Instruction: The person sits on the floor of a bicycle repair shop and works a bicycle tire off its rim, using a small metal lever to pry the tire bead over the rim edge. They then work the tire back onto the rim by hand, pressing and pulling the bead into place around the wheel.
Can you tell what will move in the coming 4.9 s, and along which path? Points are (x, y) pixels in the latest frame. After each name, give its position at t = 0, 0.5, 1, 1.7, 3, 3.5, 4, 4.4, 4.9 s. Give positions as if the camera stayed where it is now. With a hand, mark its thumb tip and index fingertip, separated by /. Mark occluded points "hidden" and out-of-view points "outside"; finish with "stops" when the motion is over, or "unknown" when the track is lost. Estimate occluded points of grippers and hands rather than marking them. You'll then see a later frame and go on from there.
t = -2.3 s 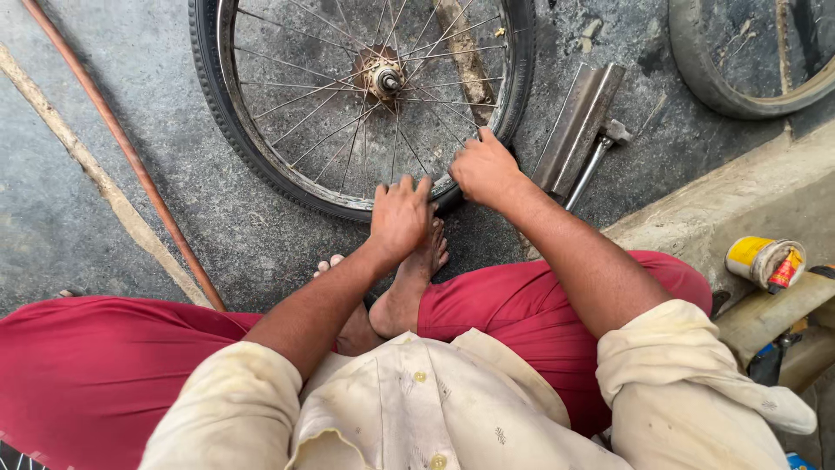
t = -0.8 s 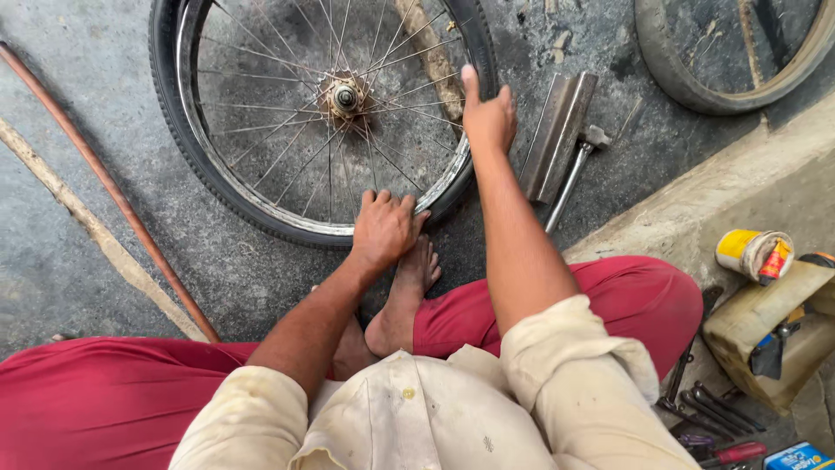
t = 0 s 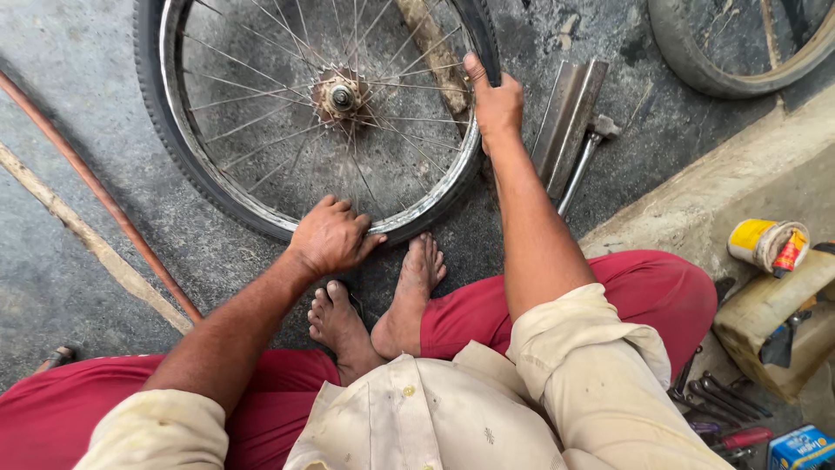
spoked bicycle wheel with black tire: (333, 91) (337, 98) (339, 105) (346, 92) (361, 84) (362, 112) (367, 109) (371, 94) (371, 87)
small metal tire lever: hidden hidden hidden hidden hidden (429, 281) (461, 259) hidden hidden
left hand: (383, 242)/(356, 235) (356, 249)/(331, 234) (348, 255)/(321, 233) (287, 193)/(292, 167) (360, 216)/(361, 205) (362, 221)/(366, 204) (391, 214)/(397, 205) (409, 224)/(393, 200) (411, 205)/(409, 193)
right hand: (466, 55)/(474, 76) (467, 42)/(510, 48) (471, 53)/(476, 56) (447, 171)/(455, 149) (392, 297)/(385, 291) (437, 266)/(438, 255) (444, 285)/(464, 273) (451, 268)/(457, 257) (439, 257)/(447, 246)

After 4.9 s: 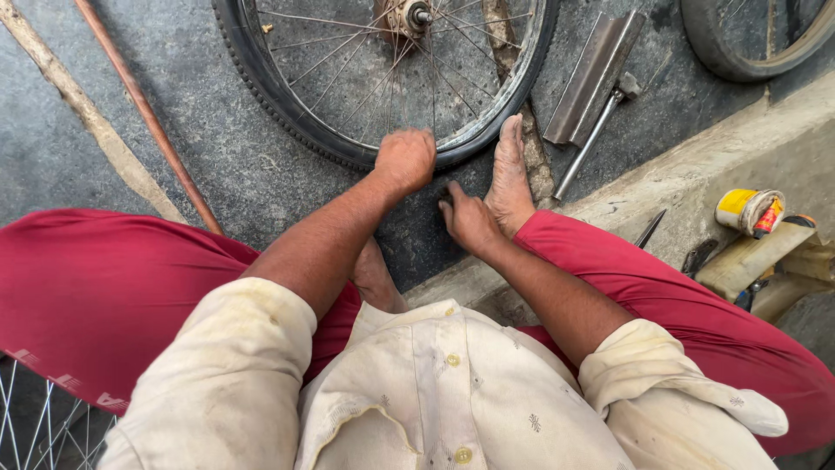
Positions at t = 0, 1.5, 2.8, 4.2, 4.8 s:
small metal tire lever: hidden hidden (482, 165) hidden (465, 162)
left hand: (423, 152)/(421, 141) (421, 145)/(418, 143) (442, 156)/(451, 145) (433, 150)/(435, 149) (436, 155)/(436, 152)
right hand: (443, 209)/(451, 200) (484, 159)/(478, 159) (467, 187)/(468, 190) (472, 143)/(485, 143) (477, 172)/(488, 146)

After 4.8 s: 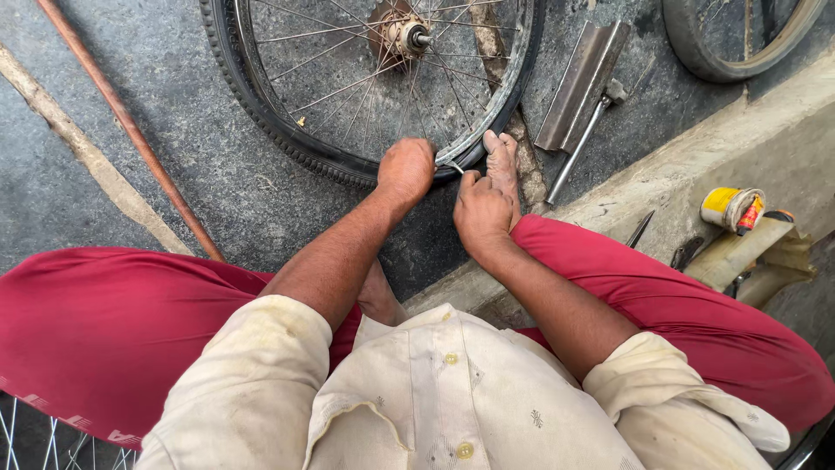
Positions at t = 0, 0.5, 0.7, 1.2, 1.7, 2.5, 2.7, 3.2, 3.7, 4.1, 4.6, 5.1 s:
spoked bicycle wheel with black tire: (391, 35) (390, 33) (389, 32) (391, 32) (382, 43) (382, 50) (380, 49) (377, 49) (377, 51) (380, 8) (381, 9) (371, 16)
small metal tire lever: (459, 171) (452, 183) (469, 170) (468, 172) (466, 172) (454, 133) (458, 173) (455, 180) (448, 188) (460, 152) (425, 187) (408, 233)
left hand: (429, 162)/(429, 159) (428, 159)/(429, 159) (446, 172)/(442, 157) (427, 163)/(427, 158) (434, 174)/(430, 159) (421, 174)/(423, 168) (424, 176)/(426, 169) (428, 177)/(425, 174) (425, 177)/(427, 177) (430, 150)/(432, 145) outside outside
right hand: (471, 179)/(481, 154) (442, 184)/(449, 180) (460, 170)/(461, 178) (449, 177)/(446, 184) (449, 182)/(440, 191) (461, 164)/(465, 163) (471, 180)/(475, 175) (469, 200)/(475, 198) (446, 199)/(450, 188) (450, 157)/(455, 147) (410, 193)/(407, 195) outside

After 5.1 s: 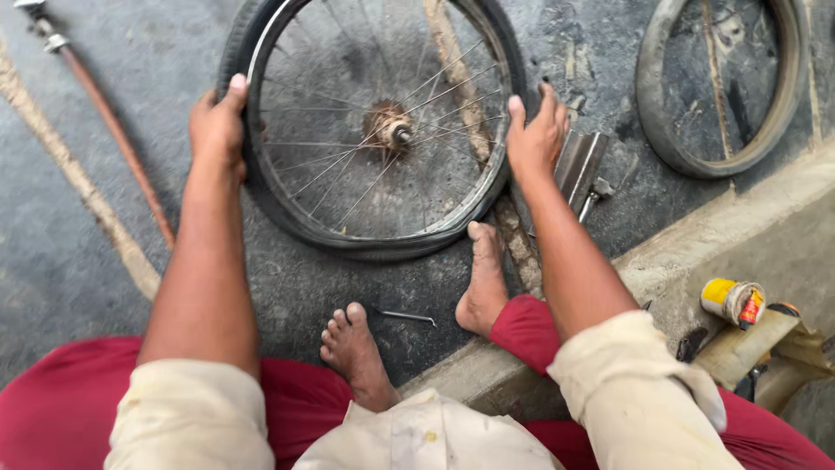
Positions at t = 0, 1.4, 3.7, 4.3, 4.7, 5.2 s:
spoked bicycle wheel with black tire: (381, 124) (423, 216) (375, 110) (374, 121) (380, 119) (385, 124)
small metal tire lever: (407, 316) (407, 316) (407, 316) (394, 307) (435, 277) (436, 255)
left hand: (241, 67)/(250, 85) (429, 156)/(359, 148) (354, 90)/(348, 99) (412, 244)/(406, 216) (422, 249)/(406, 224) (422, 228)/(425, 220)
right hand: (511, 90)/(539, 75) (485, 149)/(552, 131) (515, 68)/(513, 64) (410, 321)/(411, 301) (446, 280)/(442, 266) (458, 202)/(468, 202)

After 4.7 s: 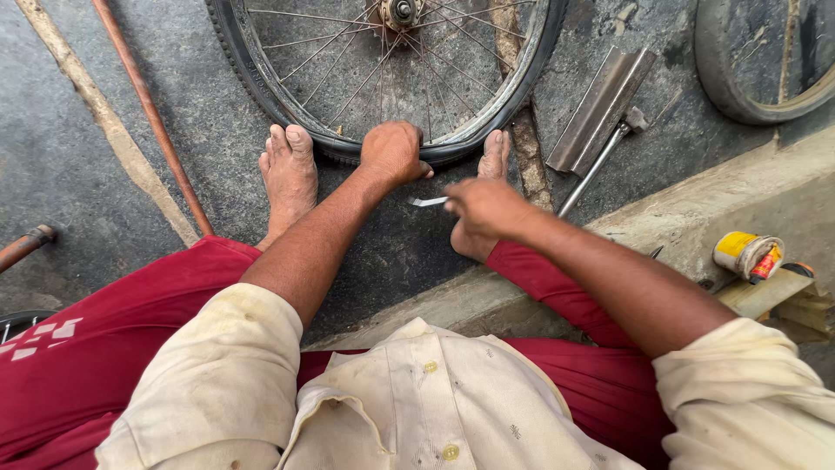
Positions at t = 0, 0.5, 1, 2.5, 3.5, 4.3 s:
small metal tire lever: (438, 201) (443, 177) (448, 151) (460, 160) (460, 160) (454, 172)
left hand: (429, 175)/(414, 146) (431, 151)/(435, 143) (432, 151)/(430, 144) stops
right hand: (450, 208)/(448, 194) (472, 125)/(483, 127) (476, 165)/(479, 159) (494, 137)/(484, 130) (465, 190)/(473, 156) (450, 211)/(472, 171)

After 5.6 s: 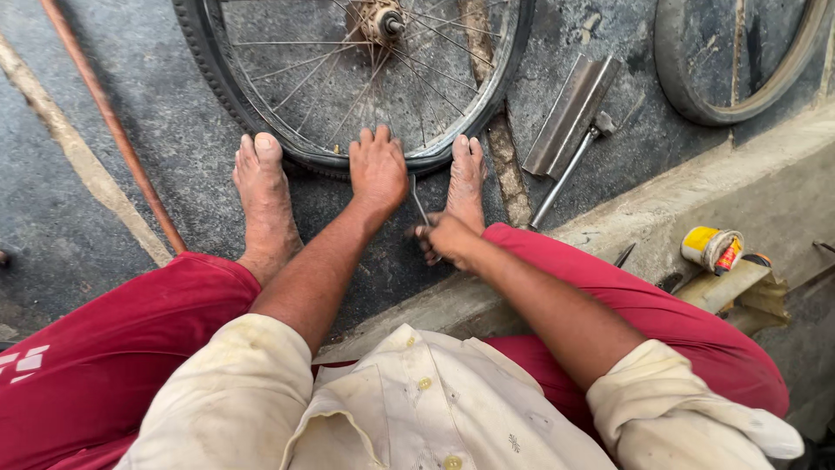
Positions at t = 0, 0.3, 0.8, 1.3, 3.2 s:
small metal tire lever: (420, 206) (453, 140) hidden hidden (400, 203)
left hand: (396, 153)/(397, 152) (415, 180)/(392, 155) (400, 162)/(391, 150) (409, 157)/(400, 145) outside
right hand: (412, 222)/(406, 233) (467, 155)/(468, 149) (435, 150)/(447, 150) (437, 170)/(456, 132) (387, 210)/(382, 215)

